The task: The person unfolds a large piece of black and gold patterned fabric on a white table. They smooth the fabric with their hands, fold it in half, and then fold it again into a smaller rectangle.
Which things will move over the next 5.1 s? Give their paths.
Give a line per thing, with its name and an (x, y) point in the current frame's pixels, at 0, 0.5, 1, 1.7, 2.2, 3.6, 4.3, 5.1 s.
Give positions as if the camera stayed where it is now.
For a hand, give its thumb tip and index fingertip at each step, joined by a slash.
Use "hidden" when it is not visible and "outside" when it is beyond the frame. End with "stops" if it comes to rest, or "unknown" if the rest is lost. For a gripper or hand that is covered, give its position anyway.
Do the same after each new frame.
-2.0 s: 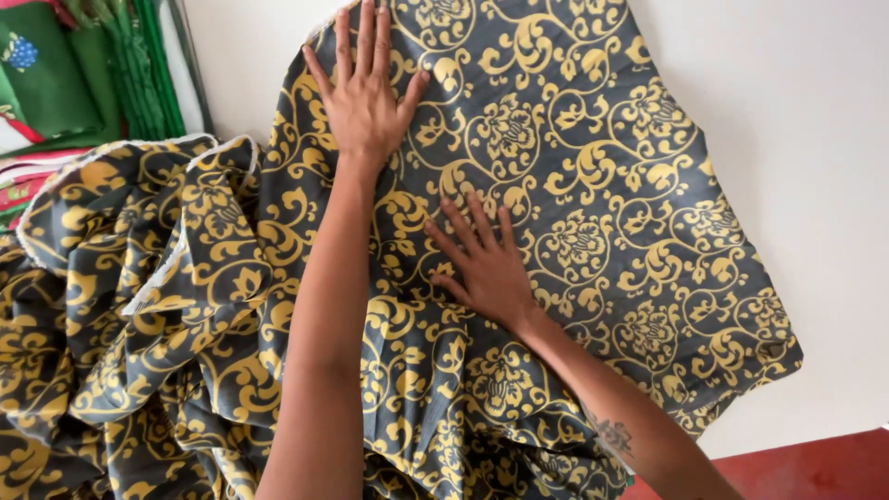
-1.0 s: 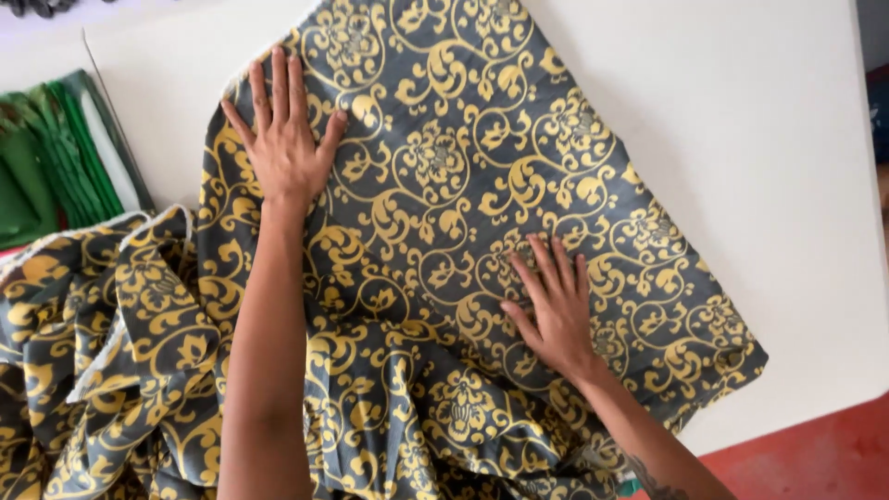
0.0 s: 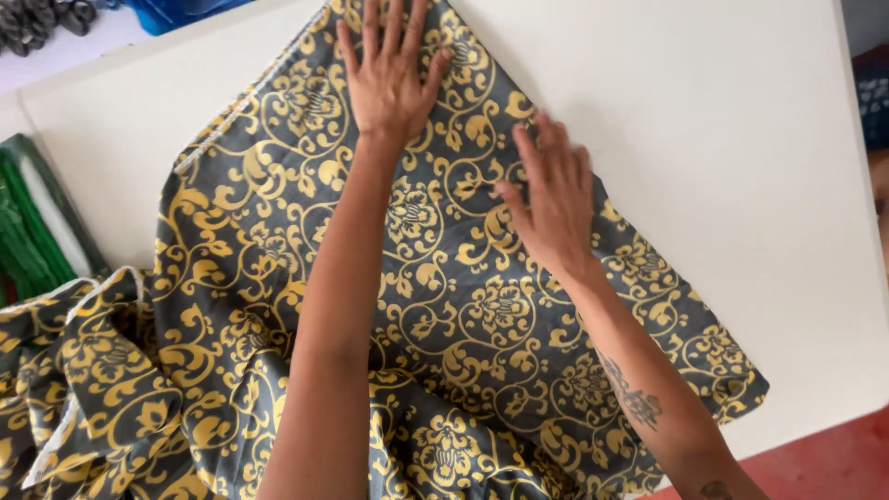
black and gold patterned fabric: (375, 319) (398, 312) (424, 313) (418, 329) (471, 377) (450, 417) (395, 475) outside
left hand: (453, 49)/outside (473, 61)/(424, 8) (477, 72)/(440, 12) (622, 301)/(631, 246) (680, 386)/(688, 322) outside outside outside
right hand: (499, 176)/(517, 120) (715, 324)/(717, 313) (733, 358)/(742, 358) (763, 419)/(775, 418) (787, 423)/(771, 420) (772, 424)/(780, 440) (760, 420)/(753, 423) (769, 379)/(745, 382)

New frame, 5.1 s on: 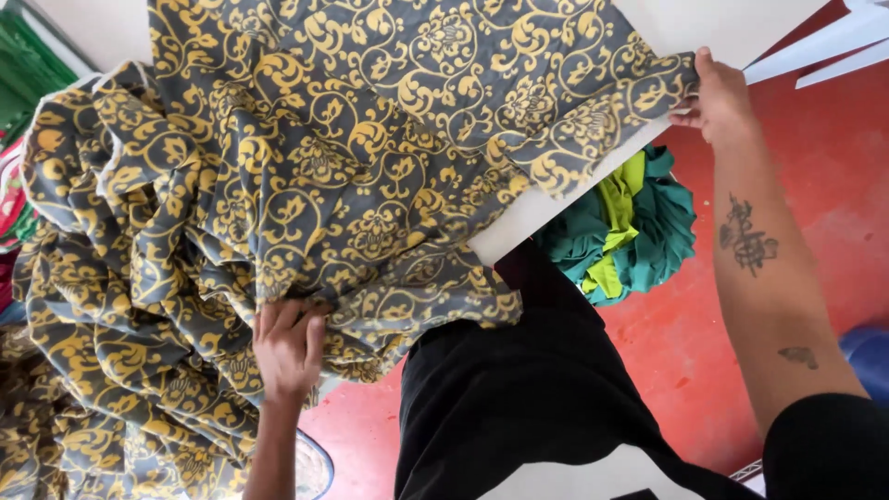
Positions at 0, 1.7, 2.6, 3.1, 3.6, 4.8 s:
black and gold patterned fabric: (264, 194) (360, 216) (410, 196) (403, 208) (318, 236) (155, 381)
left hand: (317, 318)/(327, 307) (457, 211)/(456, 204) unknown
right hand: (701, 48)/(688, 73) (700, 215)/(717, 203) (685, 242)/(711, 239) (701, 234)/(728, 234) (641, 209)/(650, 208) (312, 295)/(269, 268)

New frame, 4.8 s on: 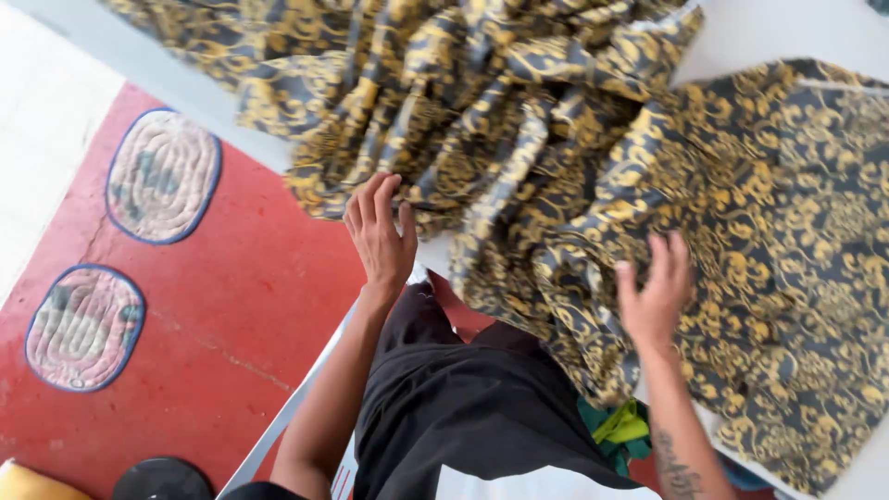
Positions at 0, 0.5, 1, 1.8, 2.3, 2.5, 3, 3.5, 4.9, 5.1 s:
black and gold patterned fabric: (556, 181) (616, 181) (625, 165) (518, 99) (542, 88) (543, 83) (447, 25) outside (387, 7) (399, 11)
left hand: (404, 207)/(400, 181) (478, 204)/(477, 171) (558, 244)/(564, 221) (327, 56)/(325, 12) (342, 49)/(352, 54) outside outside outside (162, 28)/(188, 11) (216, 41)/(247, 42)
right hand: (621, 270)/(649, 240) (708, 326)/(715, 310) (605, 231)/(624, 206) (487, 186)/(479, 159) (372, 99)/(379, 72) (378, 92)/(381, 86) outside outside unknown

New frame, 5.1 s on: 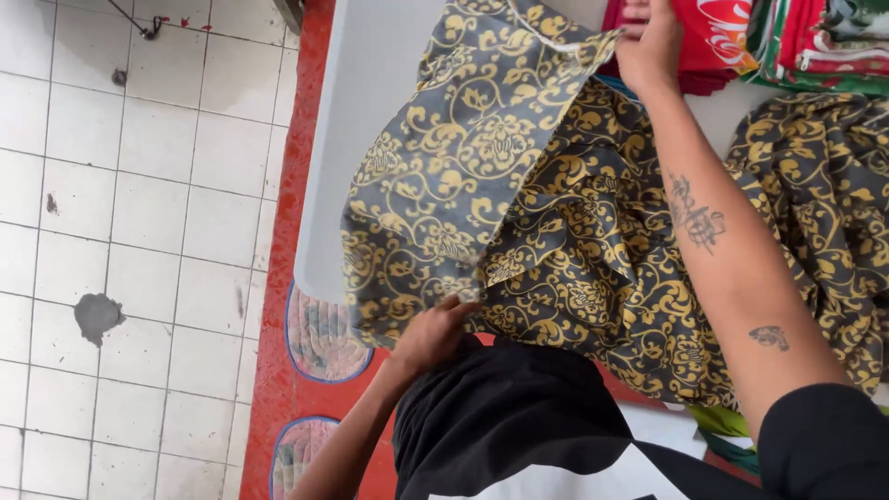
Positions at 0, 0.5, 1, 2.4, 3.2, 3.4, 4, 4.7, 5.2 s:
black and gold patterned fabric: (639, 236) (693, 228) (698, 223) (696, 210) (689, 218) (688, 223) (654, 208) (685, 211) (717, 237)
left hand: (462, 326)/(482, 309) (534, 267)/(542, 266) (463, 270)/(441, 235) (481, 113)/(478, 91) (401, 9)/(409, 6) (439, 40)/outside (406, 20)/(406, 22) (459, 180)/(438, 144) (466, 179)/(443, 141)
right hand: (616, 37)/(620, 8) (555, 94)/(586, 56) (583, 37)/(581, 43) (638, 53)/(625, 70) (597, 74)/(582, 82) (583, 112)/(591, 81) (591, 16)/(590, 18) (613, 175)/(647, 157) (662, 193)/(686, 160)

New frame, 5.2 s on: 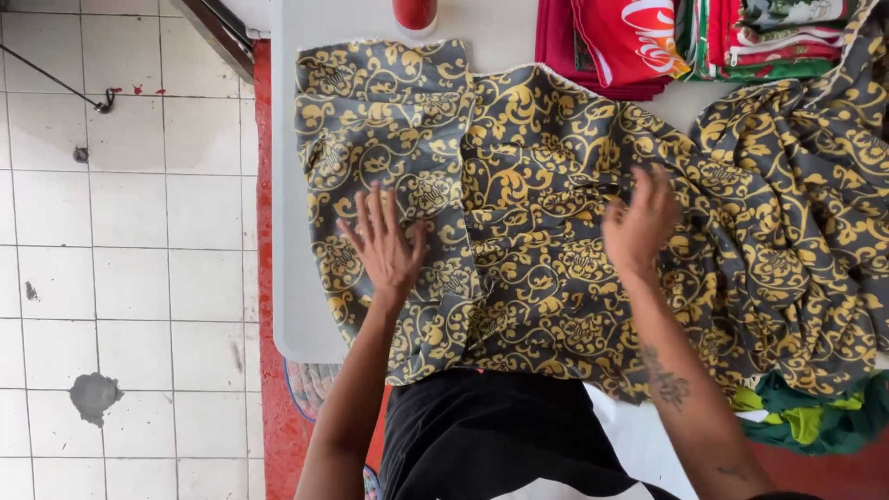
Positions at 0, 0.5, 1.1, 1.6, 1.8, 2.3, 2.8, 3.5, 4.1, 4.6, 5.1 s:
black and gold patterned fabric: (674, 243) (668, 235) (611, 229) (577, 234) (578, 238) (564, 266) (566, 265) (575, 282) (575, 293) (572, 293) (560, 314)
left hand: (422, 220)/(392, 186) (473, 354)/(484, 313) (358, 233)/(321, 227) (350, 164)/(334, 156) (341, 183)/(331, 164) (422, 328)/(417, 283) (333, 366)/(309, 342) (321, 379)/(312, 364) (340, 404)/(333, 380) (325, 397)/(319, 382) (321, 394)/(314, 391)
right hand: (616, 202)/(632, 168) (560, 154)/(569, 120) (455, 246)/(444, 218) (418, 304)/(401, 273) (427, 307)/(422, 303) (430, 316)/(436, 321) (419, 385)/(435, 380) (511, 315)/(518, 282) (427, 404)/(442, 385) (448, 394)/(447, 382) (454, 382)/(464, 377)

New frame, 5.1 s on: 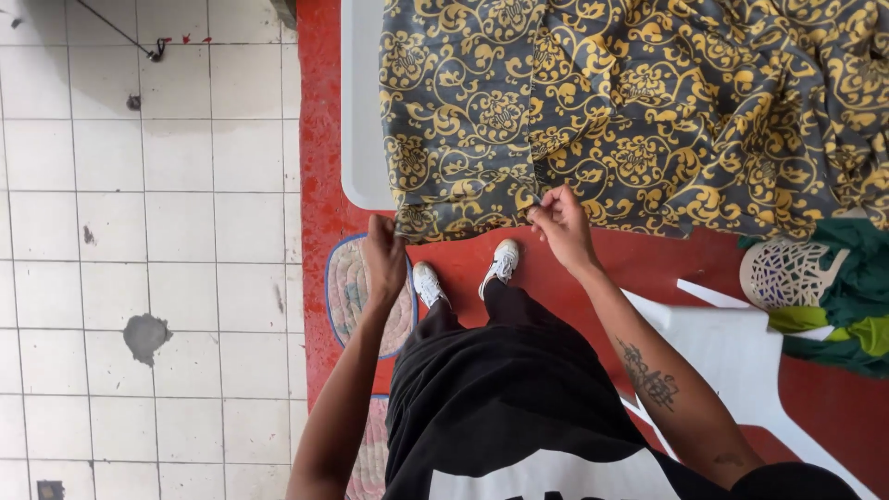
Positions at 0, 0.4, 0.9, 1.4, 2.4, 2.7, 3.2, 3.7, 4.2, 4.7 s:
black and gold patterned fabric: (653, 111) (648, 116) (638, 116) (651, 120) (626, 122) (594, 121) (562, 126) (608, 138) (614, 140) (605, 146)
left hand: (397, 236)/(392, 230) (413, 234)/(416, 226) (408, 252)/(405, 245) (413, 188)/(404, 203) (398, 249)/(403, 254) (393, 257)/(389, 258) (362, 253)/(371, 261) (383, 255)/(372, 253) (382, 244)/(373, 252) (385, 257)/(372, 247)
right hand: (534, 213)/(545, 206) (466, 251)/(479, 236) (502, 225)/(501, 233) (488, 246)/(494, 254) (455, 249)/(466, 253) (381, 202)/(371, 200) (361, 163)/(362, 160) (498, 247)/(492, 261) (508, 235)/(512, 244) (472, 259)/(487, 259)

